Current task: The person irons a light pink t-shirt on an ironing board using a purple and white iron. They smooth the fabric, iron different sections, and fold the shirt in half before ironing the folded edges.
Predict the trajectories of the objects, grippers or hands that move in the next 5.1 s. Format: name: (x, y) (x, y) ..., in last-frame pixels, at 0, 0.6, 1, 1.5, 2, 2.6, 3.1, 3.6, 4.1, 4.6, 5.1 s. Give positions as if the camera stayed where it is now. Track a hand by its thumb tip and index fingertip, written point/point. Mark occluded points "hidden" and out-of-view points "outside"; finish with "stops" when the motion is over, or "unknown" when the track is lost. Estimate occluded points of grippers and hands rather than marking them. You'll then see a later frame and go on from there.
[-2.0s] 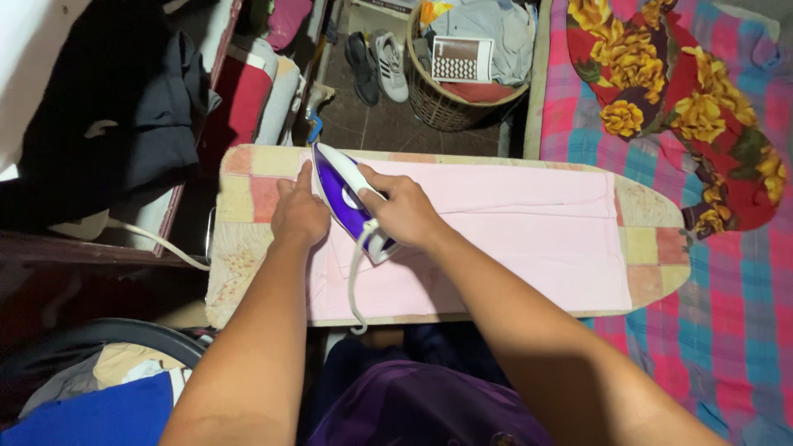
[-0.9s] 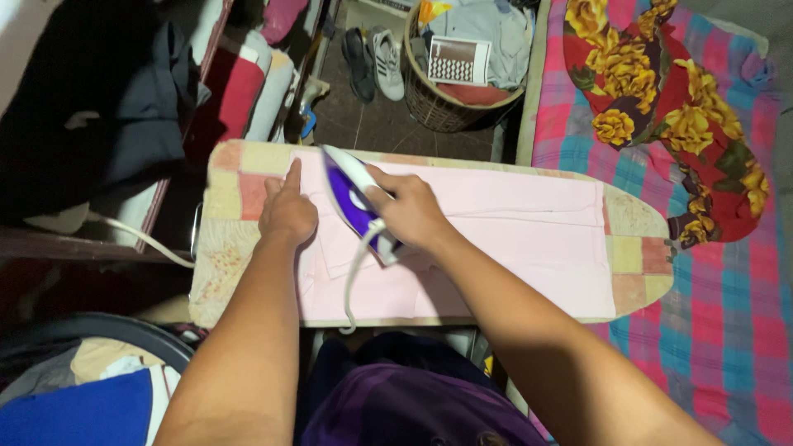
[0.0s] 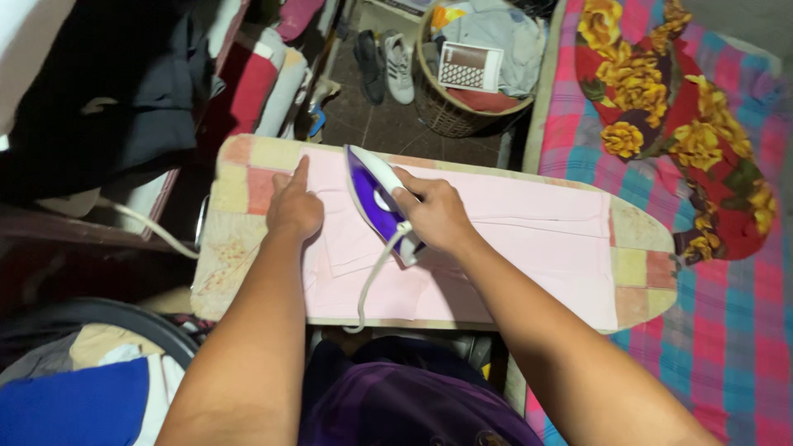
purple and white iron: (382, 201) (383, 194) (357, 202) (353, 200) (348, 194) (350, 190) (349, 185) (351, 192) (356, 207) (351, 193) (350, 184)
right hand: (396, 195)/(395, 174) (402, 189)/(398, 167) (371, 195)/(370, 177) (362, 193)/(363, 174) (354, 191)/(356, 172) (354, 185)/(357, 169) (352, 176)/(354, 162) (355, 189)/(357, 173) (360, 210)/(365, 190) (355, 190)/(360, 170) (350, 172)/(351, 156)

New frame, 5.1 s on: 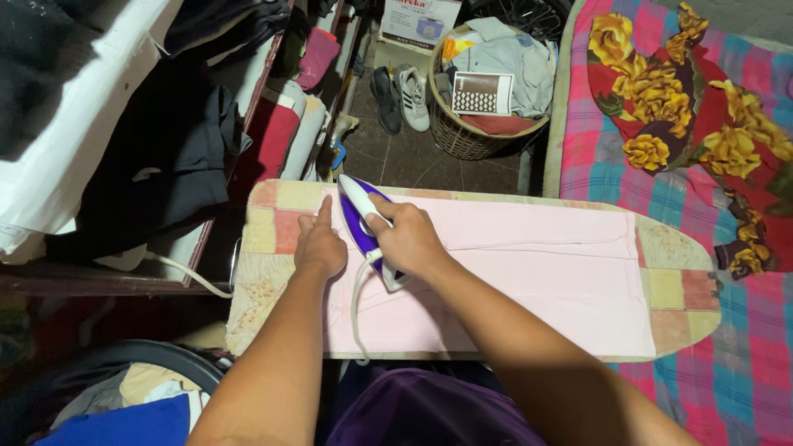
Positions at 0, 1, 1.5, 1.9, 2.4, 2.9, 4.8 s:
purple and white iron: (370, 227) (385, 238) (392, 240) (391, 240) (380, 238) (375, 233) (395, 236)
left hand: (333, 238)/(326, 197) (303, 88)/(283, 53) unknown
right hand: (369, 216)/(369, 199) (389, 230)/(390, 212) (397, 231)/(399, 214) (397, 233)/(398, 217) (387, 228)/(388, 213) (383, 224)/(384, 209) (400, 226)/(402, 210)

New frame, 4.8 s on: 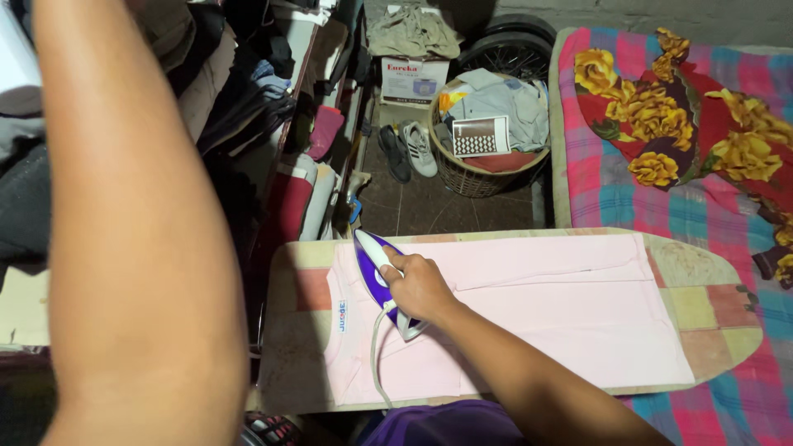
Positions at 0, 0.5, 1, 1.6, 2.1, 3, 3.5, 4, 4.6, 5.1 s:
purple and white iron: (384, 280) (385, 281) (382, 279) (383, 272) (430, 278) (482, 287) (475, 283) (494, 286) (488, 285) (468, 276)
right hand: (386, 270)/(389, 253) (387, 270)/(389, 251) (384, 269)/(387, 256) (384, 261)/(386, 241) (437, 268)/(438, 248) (482, 280)/(476, 257) (479, 279)/(474, 261) (502, 282)/(502, 260) (499, 280)/(493, 258) (477, 270)/(472, 250)

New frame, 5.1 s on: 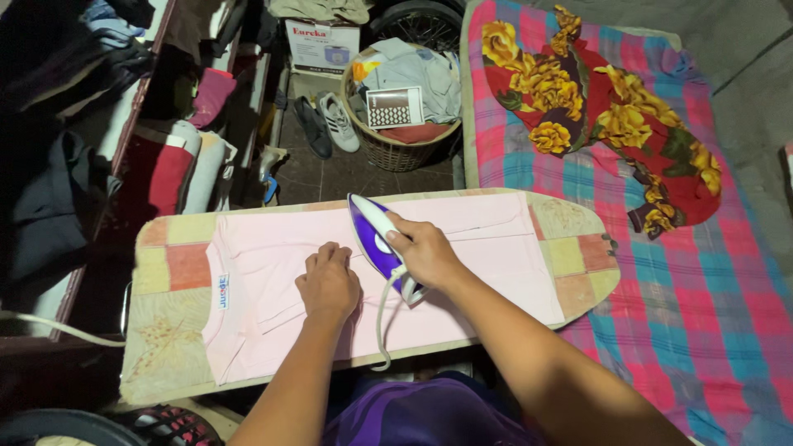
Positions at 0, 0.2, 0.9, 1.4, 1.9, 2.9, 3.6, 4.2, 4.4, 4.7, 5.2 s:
purple and white iron: (382, 243) (395, 248) (387, 246) (429, 249) (413, 250) (421, 258) (433, 246) (523, 243) (498, 231) (460, 245) (529, 249)
left hand: (348, 272)/(348, 253) (347, 275)/(347, 256) (348, 277)/(349, 256) (350, 279)/(350, 258) (348, 277)/(348, 256) (348, 280)/(348, 258) (350, 278)/(346, 264) (400, 282)/(400, 247) (402, 282)/(400, 247) stops
right hand: (390, 235)/(387, 217) (402, 236)/(401, 218) (391, 234)/(391, 216) (433, 240)/(431, 220) (419, 239)/(418, 222) (424, 248)/(426, 233) (439, 236)/(435, 218) (534, 230)/(533, 213) (506, 227)/(502, 209) (467, 242)/(461, 224) (536, 245)/(535, 227)

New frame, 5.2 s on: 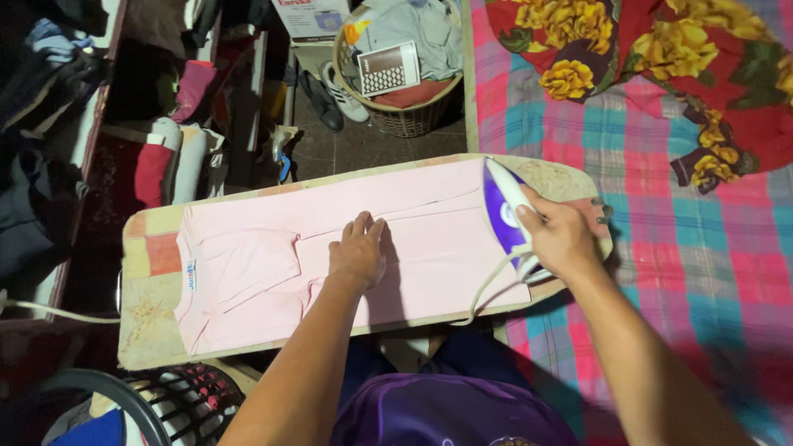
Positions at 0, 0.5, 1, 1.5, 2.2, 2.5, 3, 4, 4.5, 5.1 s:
purple and white iron: (513, 216) (433, 211) (468, 204) (450, 204) (403, 206) (473, 211) (410, 210) (420, 212) (492, 218) (340, 255)
left hand: (381, 255)/(379, 219) (377, 261)/(375, 225) (371, 257)/(371, 224) (368, 257)/(372, 223) (366, 258)/(372, 225) (371, 259)/(370, 228) (369, 258)/(369, 221) (377, 253)/(371, 214) (377, 262)/(370, 216) (304, 277)/(317, 259)
right hand: (518, 211)/(524, 189) (441, 201)/(439, 181) (473, 197)/(473, 176) (458, 192)/(459, 175) (403, 194)/(406, 173) (479, 202)/(479, 186) (413, 204)/(417, 182) (424, 204)/(424, 183) (508, 215)/(512, 191) (348, 255)/(352, 226)

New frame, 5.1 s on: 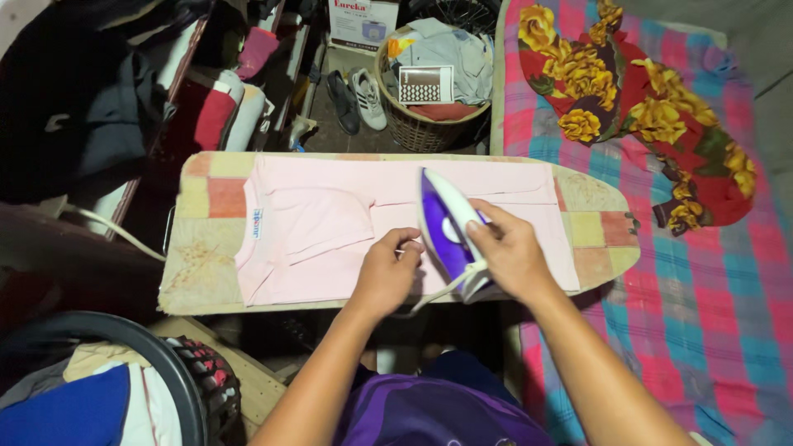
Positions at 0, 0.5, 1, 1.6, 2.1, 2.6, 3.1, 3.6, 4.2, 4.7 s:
purple and white iron: (450, 230) (348, 244) (258, 211) (189, 221) (190, 225) (180, 229) stops
left hand: (416, 245)/(419, 234) (352, 232)/(365, 241) (276, 233)/(268, 220) (215, 255)/(196, 246) (223, 265)/(189, 249) (288, 302)/(282, 285) (320, 281)/(319, 259) (319, 277)/(320, 261) (316, 274)/(320, 264) (329, 269)/(327, 249)
right hand: (468, 228)/(466, 206) (357, 265)/(368, 223) (286, 292)/(293, 230) (372, 269)/(368, 247) (379, 274)/(381, 257) (384, 250)/(386, 239) (373, 249)/(373, 233) (370, 250)/(375, 234) (379, 247)/(379, 234) (376, 231)/(378, 231)

